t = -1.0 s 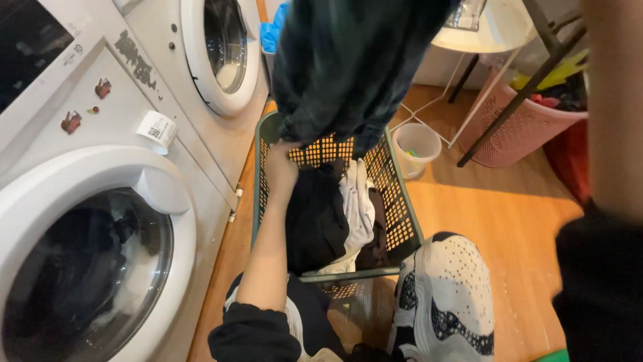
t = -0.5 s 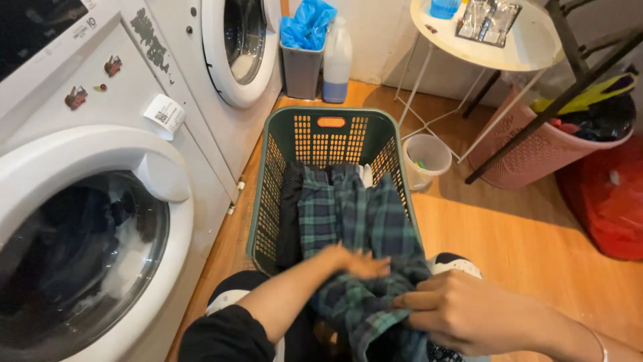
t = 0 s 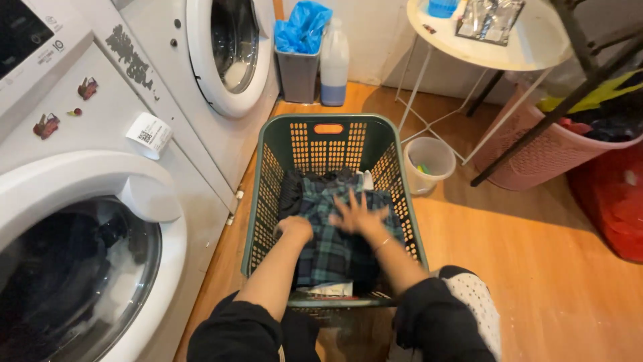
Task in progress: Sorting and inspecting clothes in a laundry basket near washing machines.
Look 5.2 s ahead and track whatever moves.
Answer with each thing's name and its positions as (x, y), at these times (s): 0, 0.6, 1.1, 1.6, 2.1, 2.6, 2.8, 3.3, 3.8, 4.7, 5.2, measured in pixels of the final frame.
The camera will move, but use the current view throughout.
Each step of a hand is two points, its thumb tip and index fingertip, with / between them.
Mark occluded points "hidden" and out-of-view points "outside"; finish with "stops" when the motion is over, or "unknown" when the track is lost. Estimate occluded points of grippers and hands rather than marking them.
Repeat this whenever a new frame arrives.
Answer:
green and navy plaid garment: (339, 233) (338, 251) (338, 251) (338, 251) (338, 251) (338, 251) (338, 251) (338, 251) (338, 251) (338, 251) hidden
black pinstriped garment with white graphic: (291, 196) (310, 183) (273, 109) (323, 173) (339, 170) (326, 182) (345, 200) (333, 256) (317, 254) (396, 187) (350, 249)
left hand: (306, 237)/(302, 231) (298, 199)/(289, 196) (249, 75)/(243, 58) (238, 109)/(254, 104) (329, 168)/(291, 123) (282, 142)/(286, 127) (299, 171)/(302, 156) outside (324, 272)/(305, 262) (347, 168)/(312, 127) (318, 163)/(319, 151)
right hand: (332, 225)/(338, 201) (332, 256)/(343, 235) (321, 251)/(331, 229) (380, 164)/(374, 153) (392, 136)/(384, 132) (415, 113)/(410, 110) (447, 113)/(440, 121) (384, 159)/(390, 156) (330, 216)/(335, 195) (463, 80)/(437, 72) (378, 158)/(381, 142)

